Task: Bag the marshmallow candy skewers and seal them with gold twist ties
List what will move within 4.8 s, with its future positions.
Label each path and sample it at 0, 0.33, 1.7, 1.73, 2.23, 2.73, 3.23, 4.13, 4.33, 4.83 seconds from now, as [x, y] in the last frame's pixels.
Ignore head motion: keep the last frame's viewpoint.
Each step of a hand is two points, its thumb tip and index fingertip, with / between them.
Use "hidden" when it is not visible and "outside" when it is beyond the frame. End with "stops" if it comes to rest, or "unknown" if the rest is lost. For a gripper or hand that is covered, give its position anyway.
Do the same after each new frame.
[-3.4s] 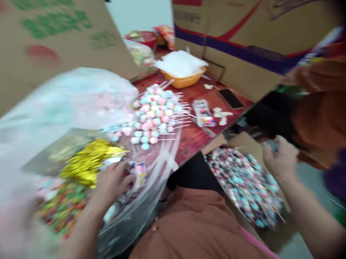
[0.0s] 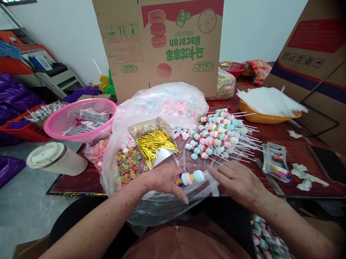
clear printed candy bag: [176, 179] hidden [153, 159] [154, 158] [154, 157] [160, 159] [162, 162] [156, 166] [157, 166] [156, 162]
pastel marshmallow skewer: [187, 178] [189, 184] [164, 171] [165, 171] [166, 169] [170, 169] [172, 168] [166, 173] stops
left hand: [189, 203]/[193, 184] [194, 206]/[204, 178] [153, 146]/[160, 144] [154, 146]/[161, 147] [150, 141]/[155, 141] [155, 143]/[167, 149] [160, 148]/[164, 153] [149, 149]/[153, 153] [150, 149]/[155, 152] [152, 146]/[160, 147]
right hand: [222, 175]/[206, 169] [213, 183]/[199, 180] [182, 189]/[184, 203] [181, 188]/[183, 202] [178, 184]/[178, 198] [183, 185]/[179, 196] [189, 183]/[183, 180] [188, 189]/[180, 181] [189, 187]/[181, 182] [183, 190]/[185, 204]

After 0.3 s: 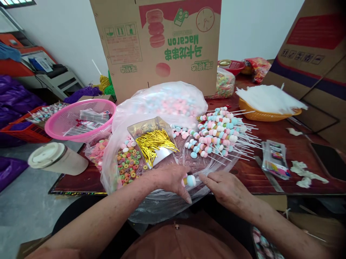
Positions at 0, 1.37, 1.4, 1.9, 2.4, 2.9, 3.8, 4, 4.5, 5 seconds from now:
clear printed candy bag: hidden [152, 158] [152, 157] [153, 156] [159, 157] [161, 161] [156, 164] [156, 164] [155, 161] [162, 163]
pastel marshmallow skewer: [188, 181] [163, 170] [163, 169] [165, 168] [169, 167] [171, 166] [165, 171] [166, 170] [167, 171] [167, 168]
left hand: [193, 203]/[203, 176] [151, 145]/[158, 143] [153, 145]/[160, 145] [149, 140]/[154, 140] [153, 142]/[166, 147] [159, 147]/[163, 152] [148, 148]/[152, 152] [149, 148]/[154, 151] [151, 144]/[159, 146] [162, 148]/[166, 157]
right hand: [212, 181]/[198, 178] [181, 186]/[183, 200] [180, 186]/[182, 200] [177, 182]/[178, 196] [182, 183]/[178, 194] [188, 181]/[183, 178] [187, 186]/[179, 179] [188, 184]/[180, 180] [182, 187]/[184, 201] [177, 183]/[178, 194]

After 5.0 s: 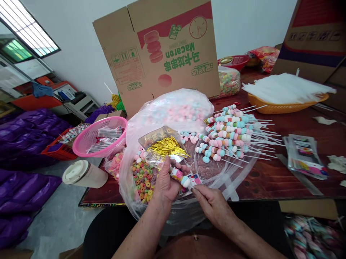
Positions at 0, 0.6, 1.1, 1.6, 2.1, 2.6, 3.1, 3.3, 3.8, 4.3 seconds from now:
clear printed candy bag: [173, 171] [168, 163] [168, 172] [164, 171] [165, 170] [169, 168] [164, 172] [166, 171] [169, 173] [165, 162]
pastel marshmallow skewer: [179, 176] [172, 167] [172, 175] [169, 174] [170, 174] [172, 171] [169, 176] [171, 174] [172, 175] [168, 165]
left hand: [171, 156]/[177, 164] [177, 161]/[185, 172] [152, 153]/[160, 159] [149, 150]/[158, 160] [158, 154]/[171, 154] [166, 157]/[175, 165] [149, 155]/[157, 155] [157, 154]/[162, 158] [162, 156]/[170, 164] [175, 159]/[181, 168]
right hand: [191, 190]/[194, 202] [195, 187]/[195, 196] [190, 198]/[192, 210] [199, 193]/[195, 196] [197, 192]/[195, 199] [198, 189]/[193, 191] [194, 191]/[196, 203] [199, 191]/[197, 197] [194, 190]/[192, 196] [190, 187]/[189, 194]

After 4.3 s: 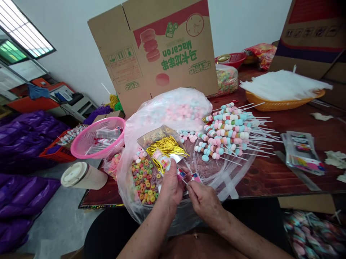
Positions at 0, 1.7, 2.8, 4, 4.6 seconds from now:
clear printed candy bag: [165, 163] [154, 217] [138, 203] [154, 214] [158, 204]
pastel marshmallow skewer: [167, 165] [155, 216] [138, 198] [156, 208] [159, 201]
gold twist tie: hidden hidden hidden [159, 192] [165, 184]
left hand: [174, 159]/[181, 167] [174, 196]/[171, 199] [141, 186]/[144, 189] [158, 191]/[162, 190] [161, 183]/[165, 184]
right hand: [190, 187]/[190, 194] [176, 196]/[164, 193] [167, 160]/[167, 163] [160, 196]/[155, 193] [167, 190]/[173, 197]

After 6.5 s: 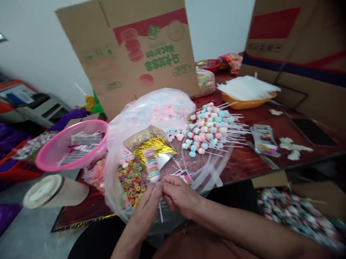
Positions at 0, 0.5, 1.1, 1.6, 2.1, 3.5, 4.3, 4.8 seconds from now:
clear printed candy bag: [153, 168] [241, 173] hidden hidden hidden hidden hidden hidden
pastel marshmallow skewer: [154, 171] [241, 173] hidden hidden hidden hidden hidden hidden
clear printed candy bag: [180, 178] [180, 178] [171, 180] [168, 174] [169, 175] [169, 176] [173, 178] [173, 177]
right hand: [155, 185]/[163, 195] [244, 185]/[242, 184] [232, 169]/[229, 159] [172, 168]/[175, 171] [170, 171]/[176, 178] [223, 160]/[209, 158] [226, 161]/[212, 160] [224, 165]/[211, 161]

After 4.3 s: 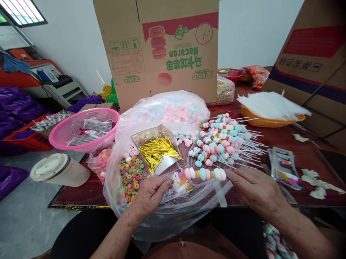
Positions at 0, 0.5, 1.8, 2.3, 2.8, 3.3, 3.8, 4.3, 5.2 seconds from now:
clear printed candy bag: [173, 183] [174, 181] [173, 183] [178, 191] [183, 193] [154, 184] [156, 182] [152, 181] [150, 174]
pastel marshmallow skewer: [202, 174] [202, 173] [202, 182] [197, 189] [188, 192] [168, 191] [164, 189] [164, 186] [157, 178]
left hand: [169, 182]/[172, 191] [166, 180]/[171, 187] [168, 181]/[170, 192] [182, 200]/[181, 186] [194, 205]/[198, 183] [152, 163]/[155, 163] [151, 163]/[161, 173] [141, 160]/[148, 163] [158, 165]/[164, 174]
right hand: [238, 180]/[221, 174] [234, 184]/[220, 175] [239, 189]/[222, 183] [229, 192]/[217, 192] [206, 196]/[199, 200] [187, 204]/[189, 218] [182, 205]/[175, 207] [184, 199]/[180, 203] [175, 198]/[177, 210]

